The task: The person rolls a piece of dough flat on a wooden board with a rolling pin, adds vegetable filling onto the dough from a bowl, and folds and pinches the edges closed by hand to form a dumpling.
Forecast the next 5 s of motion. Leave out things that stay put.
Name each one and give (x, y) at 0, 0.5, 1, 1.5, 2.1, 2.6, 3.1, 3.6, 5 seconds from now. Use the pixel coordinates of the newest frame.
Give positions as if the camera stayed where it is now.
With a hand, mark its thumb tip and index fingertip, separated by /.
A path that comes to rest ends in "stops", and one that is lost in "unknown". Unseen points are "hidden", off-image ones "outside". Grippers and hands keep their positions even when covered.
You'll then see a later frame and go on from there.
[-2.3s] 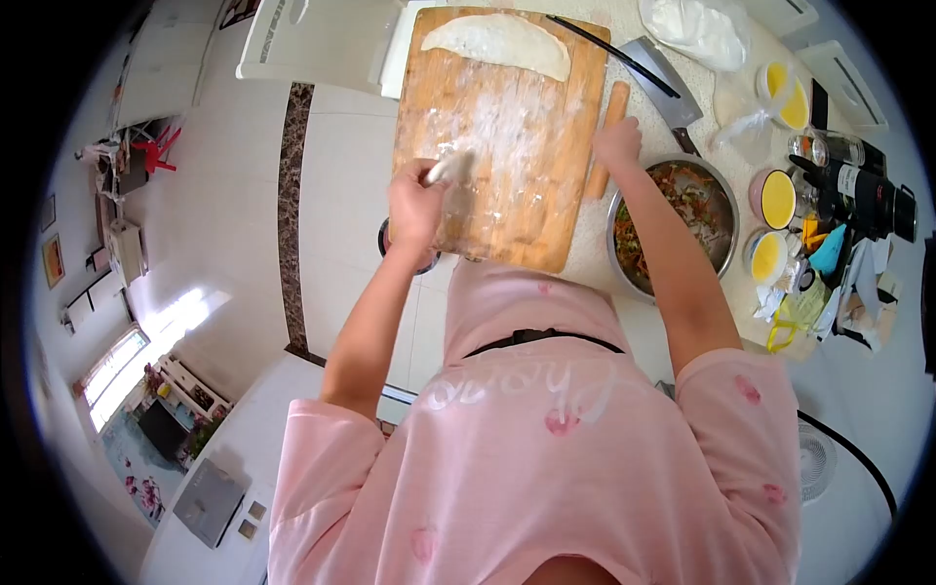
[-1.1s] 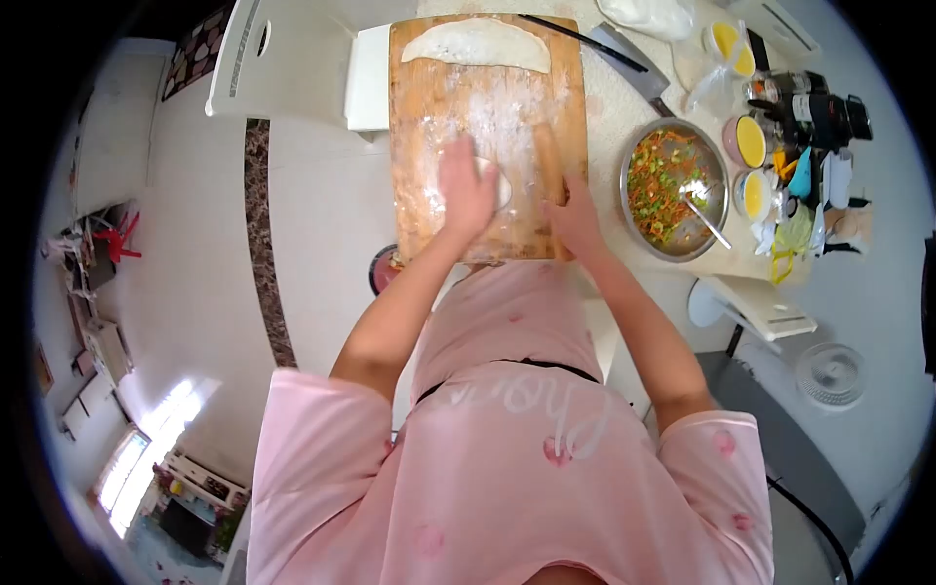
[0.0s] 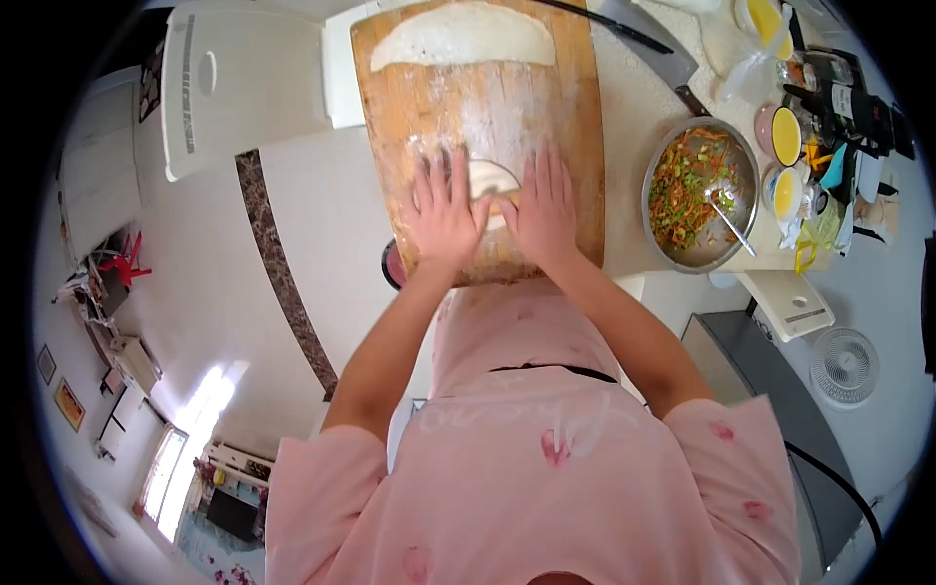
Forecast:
wooden rolling pin: (491, 205) (501, 200) (494, 244) (485, 201) (501, 182) (492, 254) (479, 200) (473, 165) (494, 202)
left hand: (488, 193)/(458, 151) (488, 176)/(469, 154) (458, 234)/(433, 211) (463, 168)/(420, 133) (491, 160)/(468, 140) (458, 234)/(424, 215) (455, 144)/(410, 110) (460, 120)/(433, 109) (466, 182)/(443, 151)
right hand: (506, 198)/(529, 156) (520, 214)/(528, 181) (521, 257)/(526, 231) (498, 171)/(522, 122) (521, 189)/(532, 160) (525, 267)/(529, 241) (499, 157)/(538, 113) (490, 146)/(510, 102) (526, 215)/(532, 180)

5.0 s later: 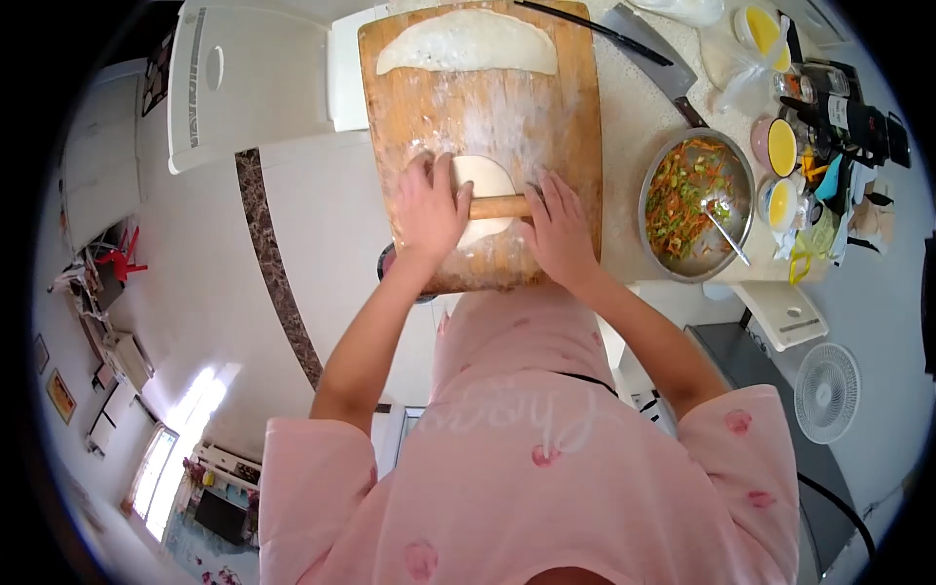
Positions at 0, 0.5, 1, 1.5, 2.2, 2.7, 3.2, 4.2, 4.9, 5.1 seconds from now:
round piece of white dough: (480, 199) (471, 204) (441, 147) (468, 201) (468, 201) (465, 182) (475, 210) (475, 210) (457, 183) (464, 198)
wooden rolling pin: (494, 208) (509, 272) (570, 233) (479, 247) (463, 174) (477, 189) (486, 269) (470, 177) (494, 272) (486, 262)
left hand: (467, 188)/(445, 156) (461, 188)/(450, 178) (453, 203)/(465, 187) (455, 259)/(433, 236) (441, 142)/(396, 110) (445, 159)/(421, 150) (430, 254)/(407, 248) (456, 136)/(439, 126) (430, 195)/(415, 194) (426, 243)/(409, 246)
right hand: (525, 222)/(532, 187) (556, 243)/(550, 234) (586, 262)/(590, 245) (514, 249)/(502, 231) (479, 150)/(502, 102) (508, 198)/(508, 174) (525, 279)/(525, 257) (481, 150)/(499, 102) (531, 287)/(541, 265) (530, 274)/(536, 252)

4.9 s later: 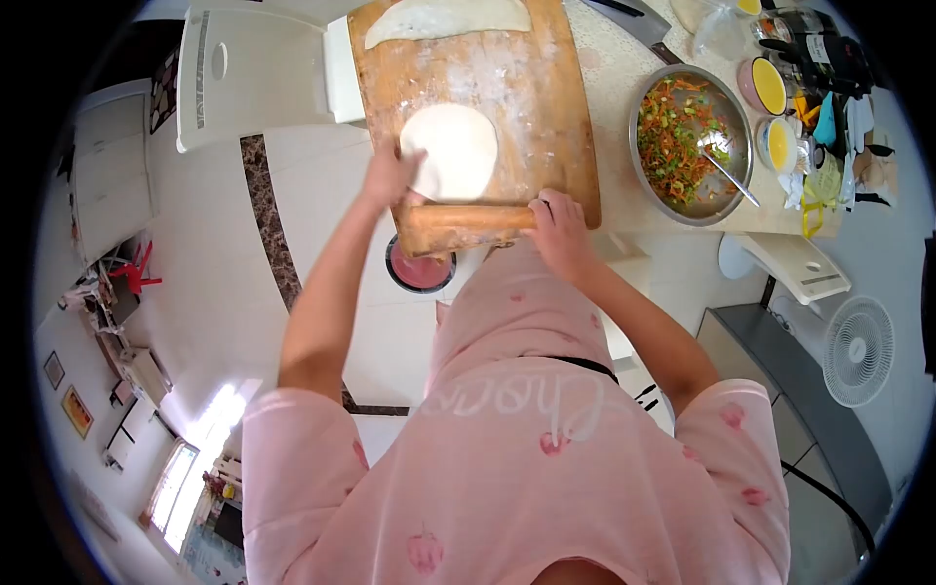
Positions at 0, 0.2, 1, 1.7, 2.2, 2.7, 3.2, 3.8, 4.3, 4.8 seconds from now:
round piece of white dough: (450, 151) (459, 164) (459, 164) (441, 137) (473, 174) (473, 174) (470, 166) (463, 169) stops
wooden rolling pin: (486, 218) (477, 209) (457, 99) (502, 211) (489, 206) (496, 138) (486, 175) (469, 202) (449, 145) (456, 122)
left hand: (420, 151)/(406, 154) (416, 193)/(400, 200) (433, 60)/(406, 52) (423, 97)/(416, 85) (404, 206)/(397, 207) (485, 69)/(461, 45) (469, 118)/(466, 104) (422, 186)/(401, 170) (420, 118)/(375, 96) (439, 106)/(421, 96)
right hand: (526, 233)/(533, 205) (525, 220)/(528, 194) (459, 60)/(482, 20) (543, 222)/(547, 192) (527, 222)/(529, 197) (515, 105)/(538, 67) (522, 196)/(526, 170) (501, 215)/(500, 188) (459, 120)/(470, 71) (473, 128)/(470, 97)

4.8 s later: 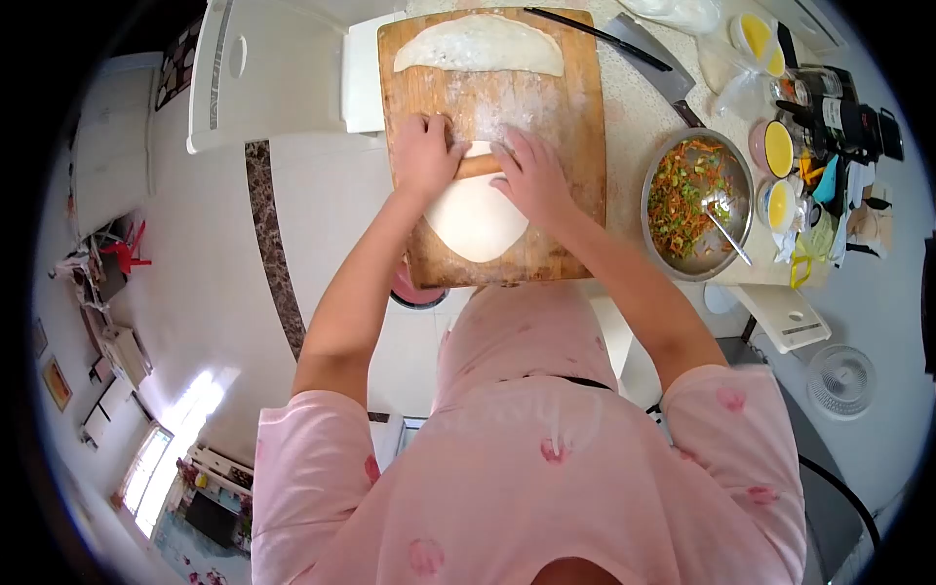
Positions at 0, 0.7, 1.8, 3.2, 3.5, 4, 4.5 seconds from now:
round piece of white dough: (477, 202) (481, 202) (502, 265) (643, 277) (627, 284) (640, 307) (602, 259)
wooden rolling pin: (480, 165) (614, 152) (636, 144) stops
metal spoon: (727, 235) (727, 235) (727, 235) (729, 221) (741, 223) (698, 224) (704, 227)
left hand: (465, 147)/(448, 134) (466, 182)/(454, 162) (436, 268)/(431, 262) (649, 271)/(673, 233) (656, 305)/(644, 250) (647, 321)/(668, 267) (589, 244)/(615, 218)
right hand: (497, 175)/(497, 144) (597, 197)/(614, 192) (541, 251)/(484, 218) (751, 236)/(746, 230) (756, 244)/(751, 231) (725, 228)/(708, 222) (741, 238)/(723, 232)

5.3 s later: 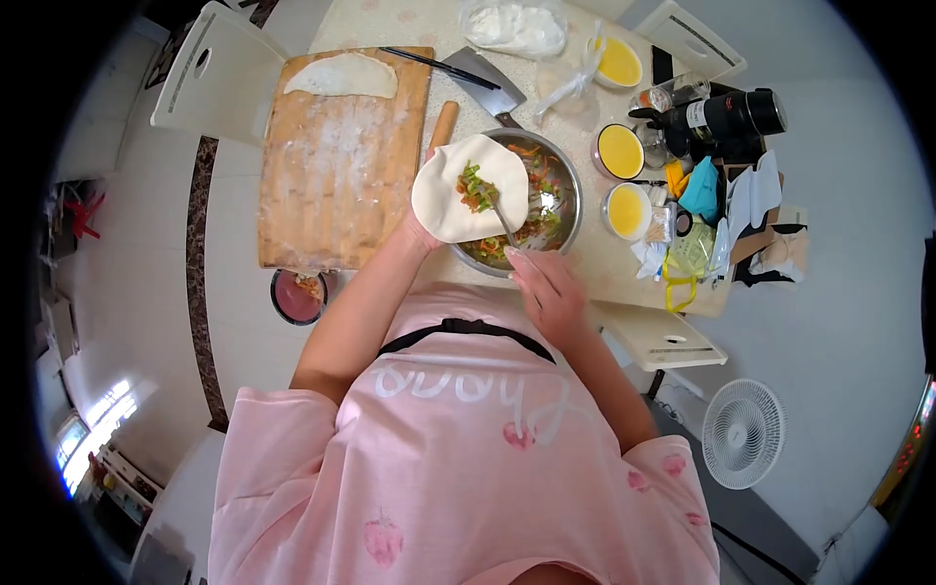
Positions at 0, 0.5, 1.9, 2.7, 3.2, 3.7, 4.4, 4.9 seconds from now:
round piece of white dough: (469, 189) (432, 199) (457, 194) (485, 192) (403, 204) (367, 219) (462, 195) (509, 182)
metal spoon: (505, 224) (561, 202) (578, 211) (531, 232) (560, 230) (505, 239) (578, 216) (532, 222)
left hand: (436, 138)/(500, 143) (401, 154)/(453, 155) (426, 145)/(487, 146) (460, 147)/(517, 151) (372, 168)/(419, 161) (331, 188)/(377, 174) (437, 151)/(492, 154) (471, 140)/(534, 141)
right hand: (516, 278)/(511, 252) (588, 220)/(574, 208) (617, 218)/(590, 211) (550, 283)/(543, 266) (575, 249)/(570, 238) (532, 246)/(519, 241) (610, 229)/(592, 217) (527, 268)/(531, 242)

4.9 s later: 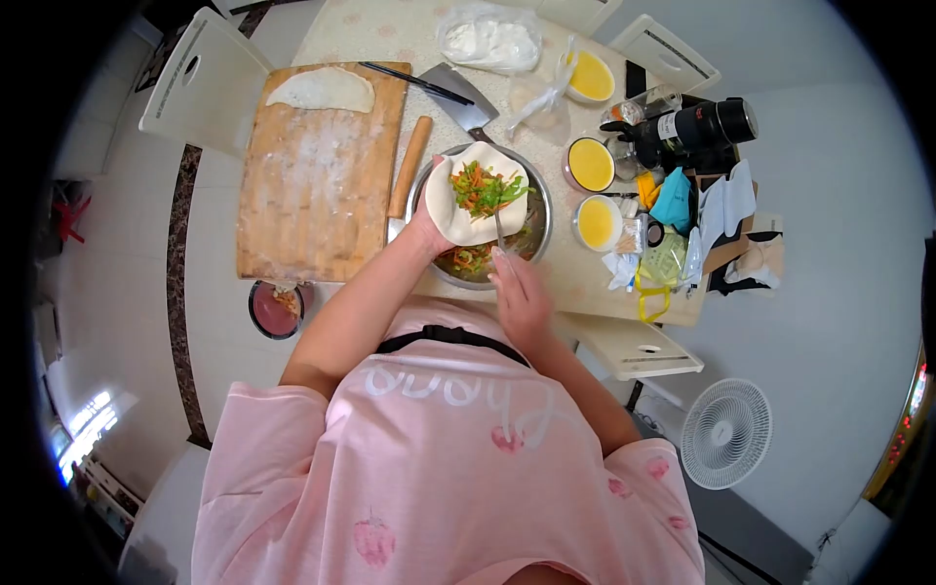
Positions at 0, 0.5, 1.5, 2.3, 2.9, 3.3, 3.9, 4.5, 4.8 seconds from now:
round piece of white dough: (477, 195) (469, 198) (360, 223) (361, 222) (362, 223) (430, 205) (475, 194) (405, 202) (359, 217)
metal spoon: (499, 233) (540, 251) (522, 220) (491, 264) (504, 248) (533, 228) (510, 216) (519, 206) (480, 261)
left hand: (441, 153)/(502, 153) (439, 155)/(495, 159) (324, 193)/(370, 186) (323, 191)/(374, 182) (329, 187)/(377, 184) (408, 165)/(460, 165) (442, 154)/(502, 154) (373, 164)/(426, 161) (329, 185)/(373, 175)
right hand: (493, 277)/(497, 252) (553, 275)/(550, 254) (528, 224)/(521, 212) (510, 266)/(497, 264) (531, 253)/(515, 250) (563, 240)/(547, 229) (505, 274)/(513, 248) (530, 224)/(523, 208) (500, 276)/(493, 261)

